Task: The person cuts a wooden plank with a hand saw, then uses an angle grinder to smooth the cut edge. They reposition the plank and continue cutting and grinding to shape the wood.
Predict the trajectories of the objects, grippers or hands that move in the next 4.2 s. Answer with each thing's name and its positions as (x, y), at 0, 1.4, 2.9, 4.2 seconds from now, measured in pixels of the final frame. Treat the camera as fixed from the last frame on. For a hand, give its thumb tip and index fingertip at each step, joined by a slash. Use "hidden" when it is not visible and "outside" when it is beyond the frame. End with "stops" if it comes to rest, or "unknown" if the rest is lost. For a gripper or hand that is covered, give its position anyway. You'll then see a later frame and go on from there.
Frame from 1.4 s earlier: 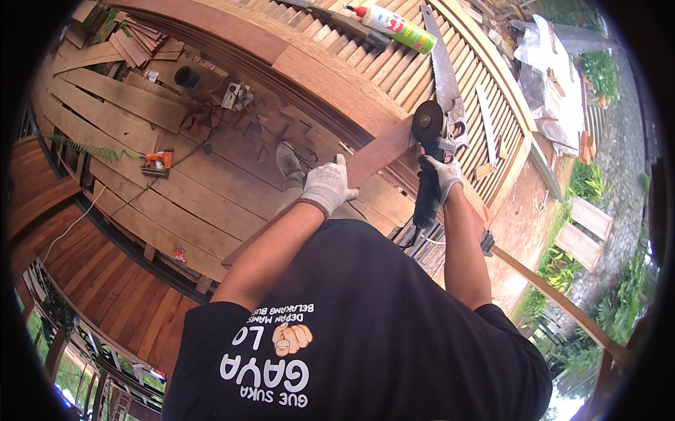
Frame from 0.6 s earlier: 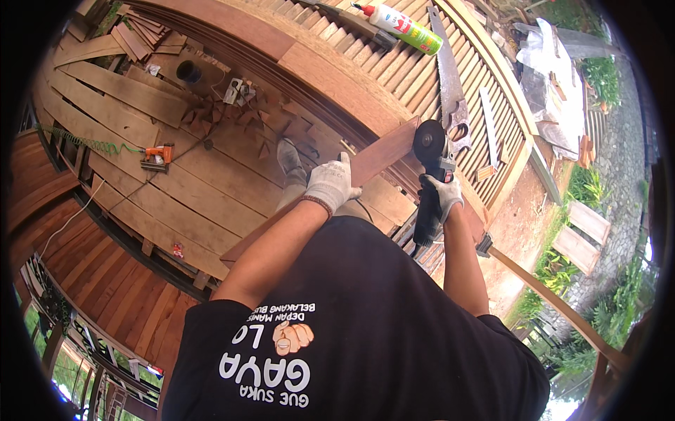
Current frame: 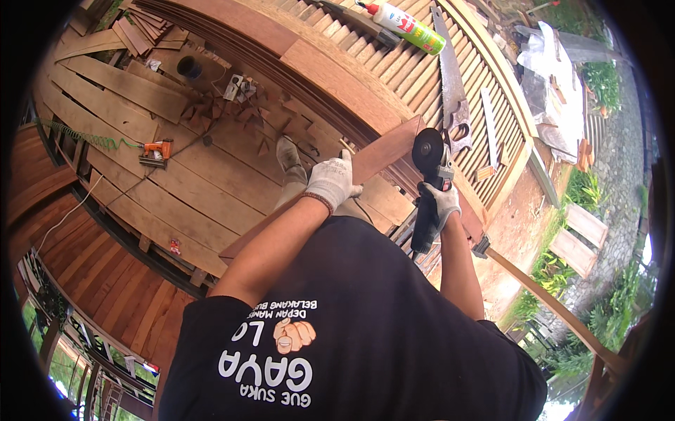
reddish-brown wooden plank: (362, 165) (361, 166) (360, 167) (341, 35)
black angle grinder: (431, 186) (436, 165) (432, 187) (446, 264)
left hand: (359, 192)/(340, 160) (360, 191)/(342, 160) (359, 191)/(341, 160) (313, 43)/(335, 22)
right hand: (420, 184)/(427, 182) (426, 160)/(432, 159) (421, 185)/(427, 182) (449, 257)/(450, 259)

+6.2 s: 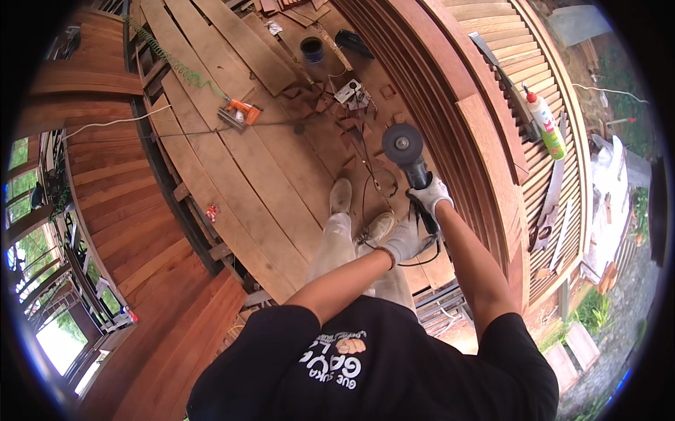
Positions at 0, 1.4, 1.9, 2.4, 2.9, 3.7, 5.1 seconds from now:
reddish-brown wooden plank: (493, 93) (493, 93) (493, 93) (493, 79) (491, 70) (511, 204) (512, 176)
black angle grinder: (416, 174) (394, 117) (394, 133) stops
hand saw with red-brown handle: (553, 195) (553, 195) (553, 195) (553, 195) (553, 195) (553, 195) (540, 274)
left hand: (434, 230)/(423, 209) (337, 234)/(329, 225) (359, 213)/(353, 204) (416, 178)/(420, 166) (346, 113)/(348, 109) (474, 195)/(503, 179) (480, 199)/(507, 194)
right hand: (406, 193)/(423, 178) (387, 136)/(400, 135) (400, 251)/(403, 238) (502, 166)/(518, 154) (498, 174)/(520, 157) (517, 246)/(529, 243) (503, 320)/(507, 309)

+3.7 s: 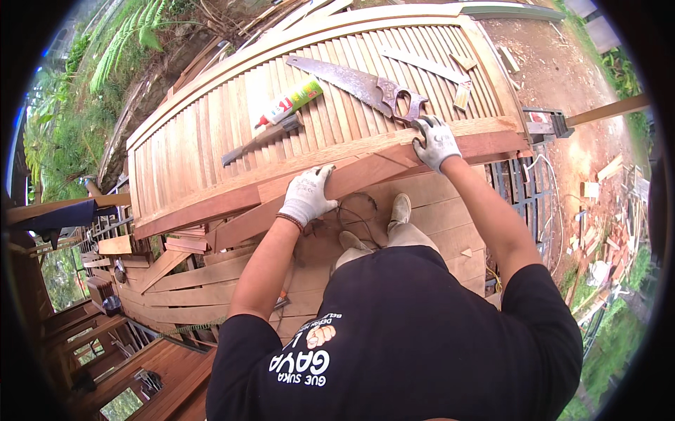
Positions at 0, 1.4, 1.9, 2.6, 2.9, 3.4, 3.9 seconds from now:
reddish-brown wooden plank: (335, 183) (313, 176) (343, 181) (328, 176) (336, 174) (338, 171) (342, 174)
hand saw with red-brown handle: (359, 85) (441, 127) (420, 179) (473, 189) (463, 190) stops
left hand: (334, 203)/(330, 166) (351, 184)/(354, 151) (432, 200)/(428, 196) (366, 147)/(357, 147) (370, 143)/(364, 145) (371, 142)/(364, 144) (375, 141)/(366, 144)
right hand: (414, 141)/(417, 121) (491, 175)/(484, 163) (472, 239)/(478, 215) (499, 230)/(492, 225) (492, 225)/(487, 221) (496, 234)/(492, 231) (496, 229)/(492, 224)

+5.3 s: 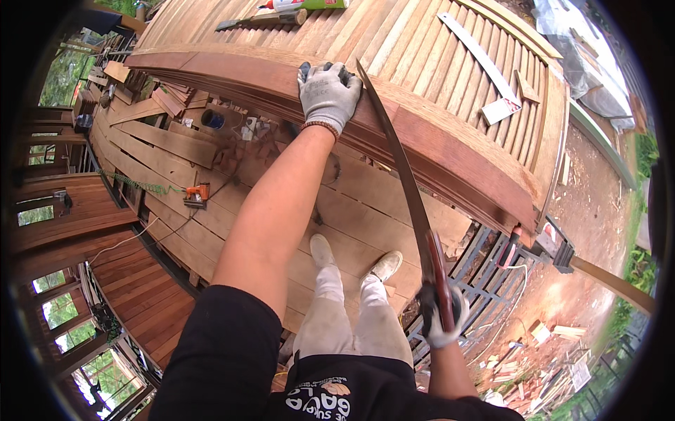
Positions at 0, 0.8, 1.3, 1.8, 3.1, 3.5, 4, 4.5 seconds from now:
hand saw with red-brown handle: (415, 200) (419, 211) (413, 186) (409, 192) (418, 199) (406, 174) (403, 174) (420, 210)
right hand: (425, 299)/(424, 290) (426, 313)/(429, 300) (425, 279)/(424, 274) (421, 286)/(422, 284) (420, 299)/(429, 285) (423, 269)/(423, 263) (418, 272)/(420, 263) (430, 300)/(428, 295)

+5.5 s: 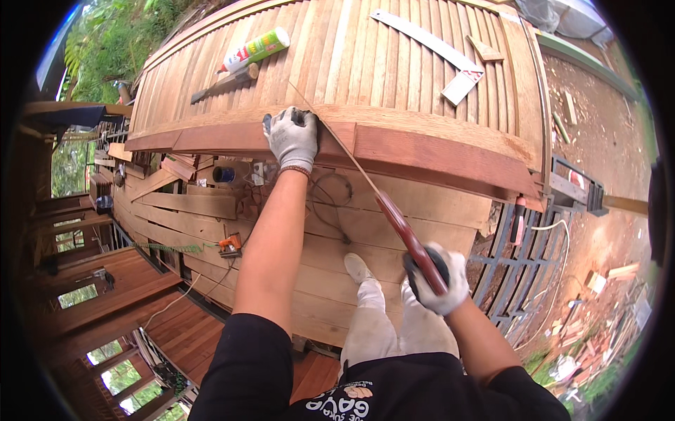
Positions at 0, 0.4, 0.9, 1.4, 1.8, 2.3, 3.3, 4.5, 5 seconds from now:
hand saw with red-brown handle: (371, 185) (375, 193) (392, 226) (371, 191) (364, 182) (395, 191) (386, 170) (371, 155) (393, 194)
left hand: (309, 112)/(301, 119) (305, 111)/(298, 118) (300, 113)/(293, 118) (300, 111)/(293, 115) (303, 111)/(295, 116) (313, 109)/(306, 113) stops
right hand: (410, 276)/(412, 264) (414, 287)/(413, 271) (429, 315)/(430, 305) (410, 292)/(410, 270) (407, 283)/(409, 265) (429, 275)/(431, 270) (427, 265)/(430, 252) (415, 241)/(418, 234) (430, 282)/(430, 274)

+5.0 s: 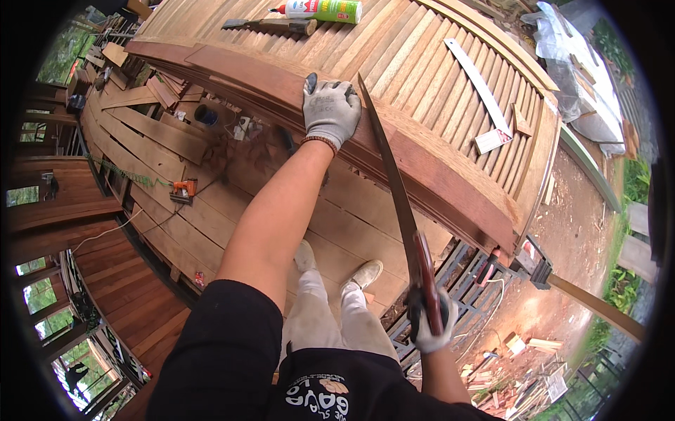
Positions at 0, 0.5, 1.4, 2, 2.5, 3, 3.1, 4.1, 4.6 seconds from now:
hand saw with red-brown handle: (404, 207) (413, 230) (399, 176) (408, 225) (400, 193) (403, 198) (410, 225) (394, 152) (401, 206)
right hand: (413, 298)/(412, 291) (415, 319)/(416, 304) (410, 275)/(409, 273) (412, 312)/(413, 297) (406, 288)/(407, 281) (415, 288)/(412, 281) (419, 304)/(417, 294) (405, 248)/(405, 243) (411, 290)/(411, 282)

